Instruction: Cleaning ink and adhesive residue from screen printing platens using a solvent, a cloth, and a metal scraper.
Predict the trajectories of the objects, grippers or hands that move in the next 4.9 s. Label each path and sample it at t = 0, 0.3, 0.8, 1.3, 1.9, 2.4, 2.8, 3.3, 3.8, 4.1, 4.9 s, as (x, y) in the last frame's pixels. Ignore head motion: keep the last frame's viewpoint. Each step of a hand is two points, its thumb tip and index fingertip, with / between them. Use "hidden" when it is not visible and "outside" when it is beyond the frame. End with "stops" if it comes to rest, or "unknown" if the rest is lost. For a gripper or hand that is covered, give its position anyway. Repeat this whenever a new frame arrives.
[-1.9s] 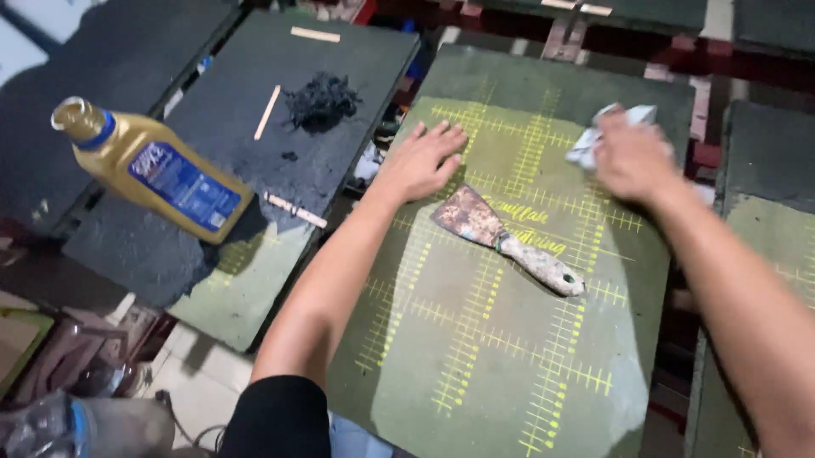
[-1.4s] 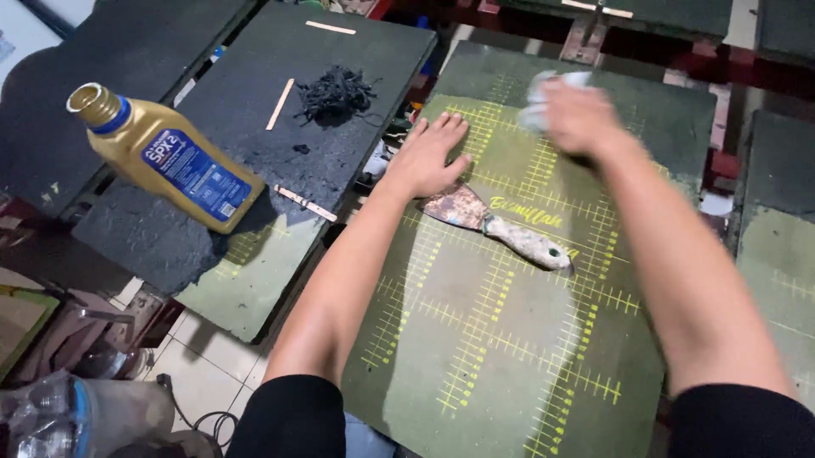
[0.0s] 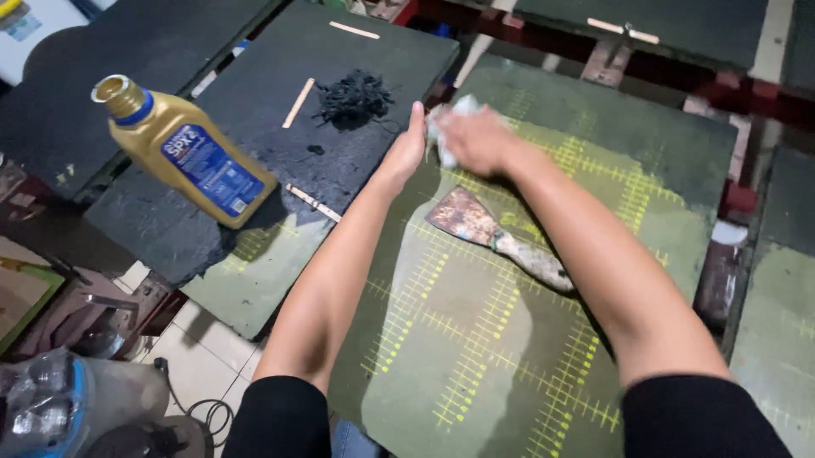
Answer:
light grey cloth: (453, 127) (568, 94) (694, 151) (562, 124) (514, 78) (517, 108) (443, 152) (483, 106) (595, 173) (503, 179) (483, 98)
left hand: (422, 102)/(426, 134) (457, 132)/(430, 117) (444, 123)/(422, 156) (503, 132)/(497, 110) (432, 147)/(416, 152) (423, 155)/(419, 169) (404, 142)/(416, 169) (413, 128)/(415, 126) (477, 146)/(455, 114) (485, 142)/(483, 120) (473, 120)/(457, 82)
right hand: (440, 140)/(438, 128) (558, 98)/(562, 108) (670, 162)/(685, 150) (530, 145)/(525, 117) (486, 88)/(493, 65) (520, 138)/(514, 127) (429, 180)/(413, 166) (466, 125)/(462, 97) (572, 193)/(554, 166) (491, 212)/(468, 191) (449, 130)/(438, 101)

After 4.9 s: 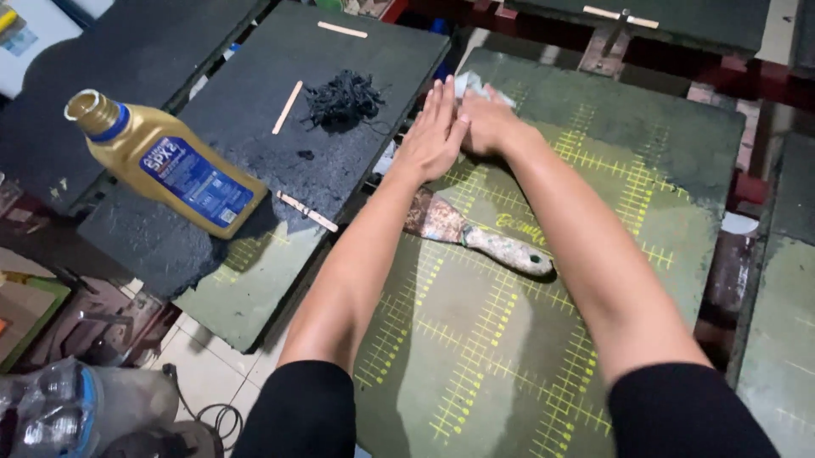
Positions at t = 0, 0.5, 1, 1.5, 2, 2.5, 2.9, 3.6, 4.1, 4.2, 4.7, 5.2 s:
light grey cloth: (478, 92) (658, 108) (655, 170) (593, 160) (522, 137) (525, 87) (519, 89) (514, 86) (506, 98) (547, 122) (496, 102) (622, 168)
left hand: (466, 115)/(449, 76) (485, 138)/(462, 102) (548, 143)/(530, 106) (520, 160)/(529, 181) (516, 101)/(529, 112) (526, 75)/(523, 70) (544, 38)/(512, 83) (514, 58)/(521, 56) (525, 113)/(516, 89) (552, 140)/(561, 122) (476, 116)/(482, 112) (638, 126)/(635, 83)
right hand: (443, 126)/(432, 97) (641, 101)/(655, 99) (618, 185)/(637, 155) (609, 121)/(582, 140) (516, 164)/(512, 124) (569, 220)/(578, 178) (567, 221)/(579, 176) (566, 222)/(577, 178) (564, 223)/(577, 177) (565, 222)/(590, 174) (583, 213)/(610, 167) (653, 168)/(645, 146)

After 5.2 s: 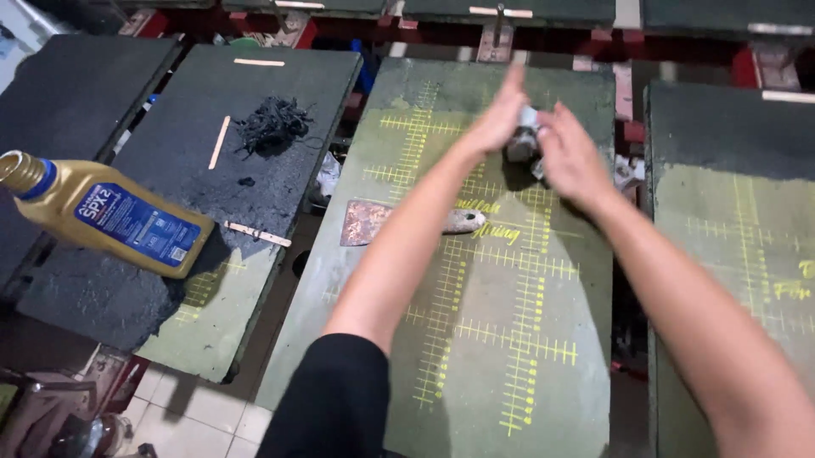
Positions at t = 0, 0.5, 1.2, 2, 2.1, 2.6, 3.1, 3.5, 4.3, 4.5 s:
light grey cloth: (525, 134) (538, 118) (561, 166) (412, 90) (405, 102) (420, 158) (394, 162) stops
rusty metal scraper: (446, 221) (446, 221) (446, 221) (446, 221) (446, 221) (365, 241) (435, 141) (379, 110) (383, 97) (387, 99)
left hand: (527, 96)/(518, 63) (445, 104)/(437, 85) (427, 142)/(405, 107) (375, 111)/(356, 84) (372, 109)/(357, 86) (400, 168)/(419, 145) (394, 176)/(396, 148) (396, 175)/(400, 144) (392, 174)/(396, 141) (394, 174)/(394, 140)
right hand: (545, 127)/(538, 112) (453, 101)/(466, 77) (537, 188)/(552, 152) (364, 112)/(377, 112) (365, 139)/(349, 116) (427, 249)/(424, 214) (501, 137)/(492, 123) (432, 107)/(433, 108) (424, 96)/(429, 86) (428, 95)/(437, 90)

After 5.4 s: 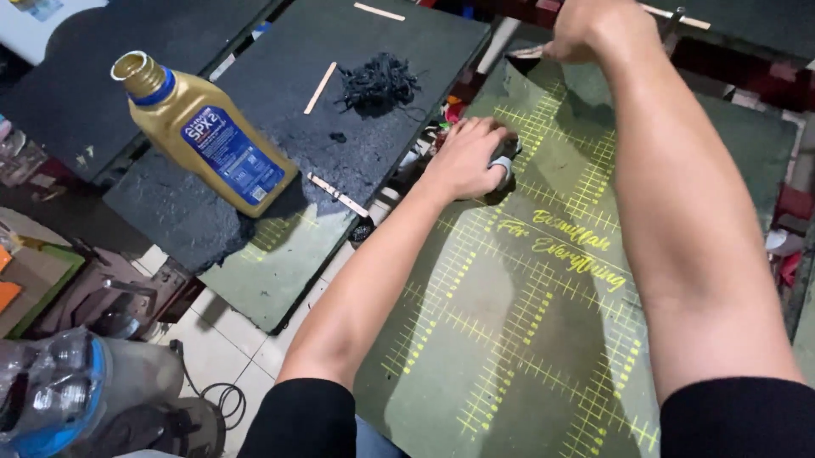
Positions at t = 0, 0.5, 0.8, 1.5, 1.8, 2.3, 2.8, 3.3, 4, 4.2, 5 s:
rusty metal scraper: (540, 52) (547, 92) (550, 84) (524, 93) (527, 90) (521, 47) (548, 82) (543, 58) (535, 55) (538, 58) (563, 71)
left hand: (500, 166)/(511, 133) (500, 164)/(513, 135) (502, 163)/(517, 132) (503, 164)/(517, 134) (500, 163)/(517, 132) (498, 159)/(509, 126) (497, 174)/(520, 132) (495, 173)/(517, 134) (494, 177)/(518, 131) (498, 167)/(518, 129) (521, 165)/(518, 117)
right hand: (542, 51)/(557, 20) (556, 95)/(560, 91) (552, 81)/(564, 73) (529, 101)/(531, 91) (530, 94)/(537, 85) (534, 60)/(538, 54) (558, 80)/(566, 92) (565, 60)/(589, 71) (547, 52)/(578, 45) (548, 56)/(555, 34) (576, 65)/(588, 62)

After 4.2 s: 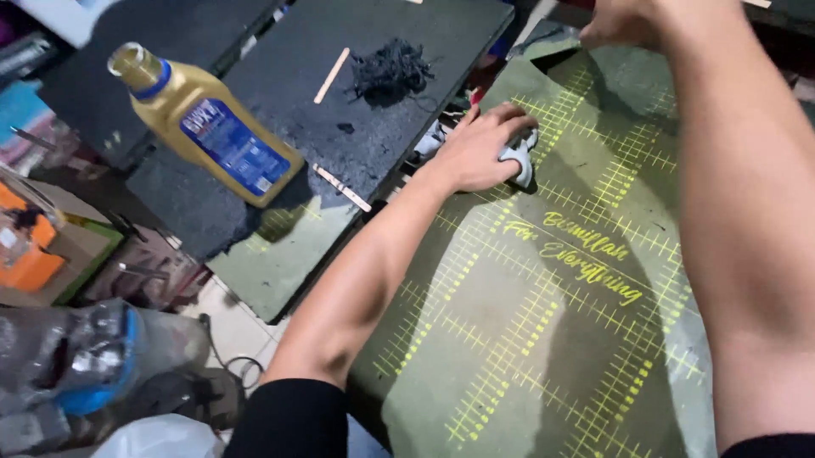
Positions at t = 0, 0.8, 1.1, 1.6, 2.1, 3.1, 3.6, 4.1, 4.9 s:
light grey cloth: (518, 154) (535, 163) (533, 153) (532, 152) (530, 152) (530, 157) (536, 155) (525, 157) (491, 171)
rusty metal scraper: (570, 41) (596, 58) (582, 43) (576, 42) (577, 39) (569, 44) hidden hidden (580, 79)
left hand: (513, 163)/(539, 122) (538, 161)/(539, 108) (537, 158)/(540, 108) (534, 158)/(538, 111) (541, 155)/(540, 110) (542, 161)/(541, 112) (541, 158)/(541, 113) (529, 153)/(536, 98) (334, 85)/(337, 77)
right hand: (580, 39)/(590, 15) (606, 51)/(621, 48) (585, 43)/(628, 14) (583, 39)/(625, 20) (593, 41)/(623, 18) (584, 42)/(612, 25) unknown

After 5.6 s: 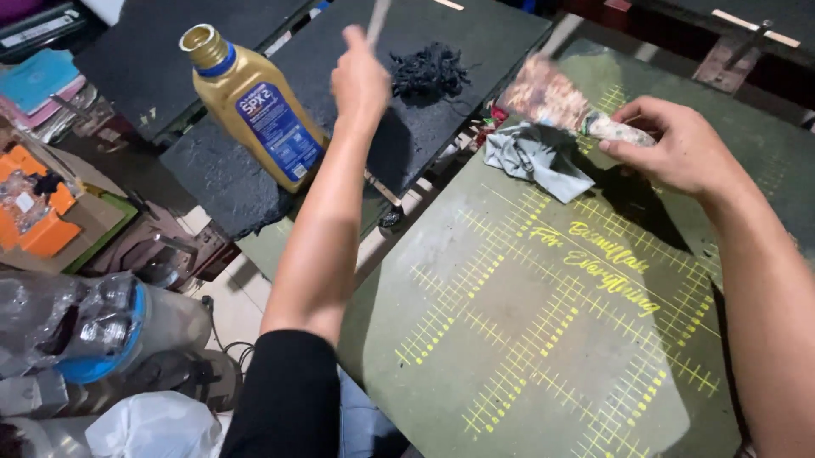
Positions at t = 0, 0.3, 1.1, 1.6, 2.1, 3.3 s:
rusty metal scraper: (583, 120) (532, 102) (462, 88) (521, 86) (454, 107) (635, 88)
wooden popsicle stick: (377, 23) (407, 36) (401, 91) (414, 95) (404, 91) (400, 90)
left hand: (371, 65)/(365, 50) (399, 57)/(403, 41) (399, 108)/(401, 83) (386, 107)/(406, 108) (392, 95)/(406, 97) (376, 109)/(376, 89)
right hand: (607, 146)/(612, 131) (544, 129)/(548, 94) (472, 113)/(482, 97) (532, 103)/(527, 108) (458, 123)/(467, 106) (644, 112)/(657, 101)

